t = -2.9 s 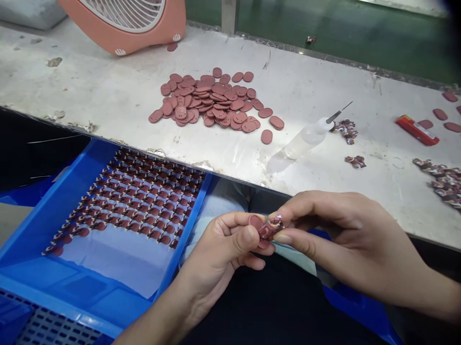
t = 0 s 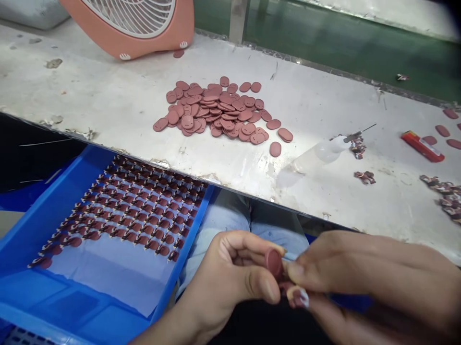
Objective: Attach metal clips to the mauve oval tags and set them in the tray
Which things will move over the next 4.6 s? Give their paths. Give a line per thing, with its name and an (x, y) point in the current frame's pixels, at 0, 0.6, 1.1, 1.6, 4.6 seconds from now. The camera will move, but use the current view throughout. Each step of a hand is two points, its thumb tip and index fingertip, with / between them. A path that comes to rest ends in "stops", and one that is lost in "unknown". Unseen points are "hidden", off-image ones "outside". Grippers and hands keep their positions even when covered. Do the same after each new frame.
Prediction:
mauve oval tag: (274, 265) (273, 265) (270, 269) (253, 273) hidden
metal clip with mauve strap: hidden (289, 284) (288, 291) (264, 278) hidden
left hand: (287, 291)/(277, 263) (276, 276)/(276, 266) (273, 279)/(275, 271) (242, 276)/(264, 262) unknown

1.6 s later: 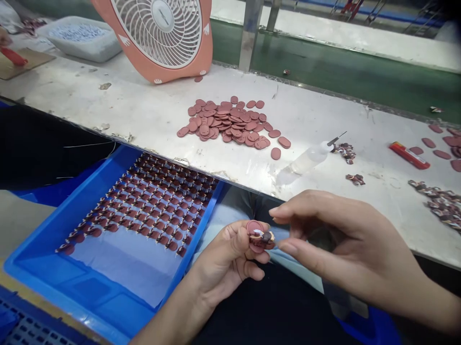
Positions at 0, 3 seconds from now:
right hand: (280, 241)/(272, 224) (277, 216)/(271, 205)

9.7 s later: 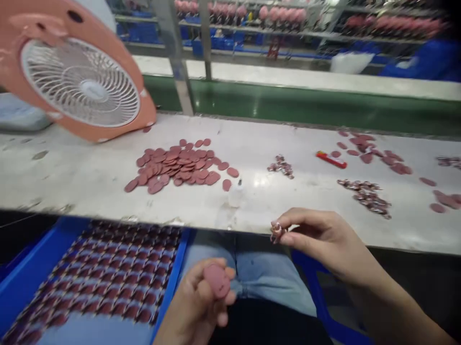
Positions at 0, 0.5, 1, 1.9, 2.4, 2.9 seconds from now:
mauve oval tag: (217, 281) (212, 310) (209, 306) (200, 320) (195, 311) (187, 311)
metal clip with mauve strap: (277, 231) (221, 303) (216, 311) outside (213, 339) (196, 322)
left hand: (218, 275)/(223, 269) (203, 310)/(221, 310) (200, 308)/(217, 316) outside/(214, 316) (191, 336)/(206, 312) (173, 320)/(201, 301)
right hand: (278, 234)/(274, 231) (227, 312)/(219, 314) (221, 319)/(212, 320) outside (225, 333)/(206, 337) (205, 343)/(185, 302)

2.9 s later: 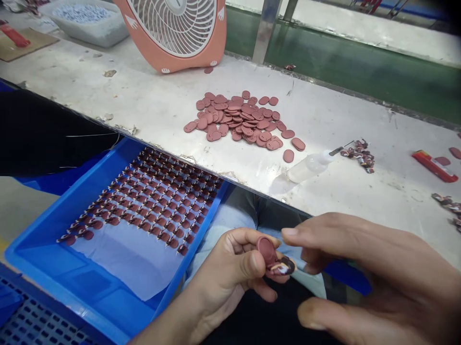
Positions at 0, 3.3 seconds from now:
left hand: (263, 257)/(274, 250) (139, 182)/(136, 175)

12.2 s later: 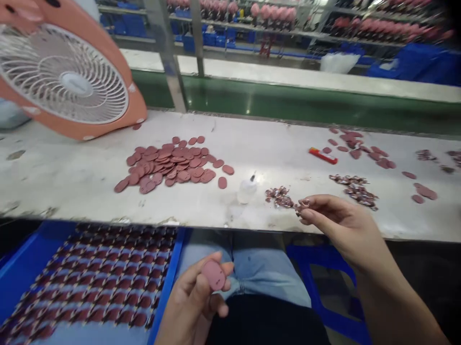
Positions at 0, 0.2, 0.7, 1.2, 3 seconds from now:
mauve oval tag: (213, 275) (216, 288) (214, 297) (215, 295) (201, 310)
metal clip with mauve strap: (300, 208) (258, 265) (224, 289) (223, 296) hidden
left hand: (213, 269)/(216, 258) (211, 277)/(225, 268) (208, 288)/(224, 303) (210, 286)/(227, 299) (202, 322)/(214, 297)
right hand: (298, 209)/(298, 208) (257, 272)/(252, 265) (229, 293)/(223, 293) (232, 298)/(224, 302) unknown

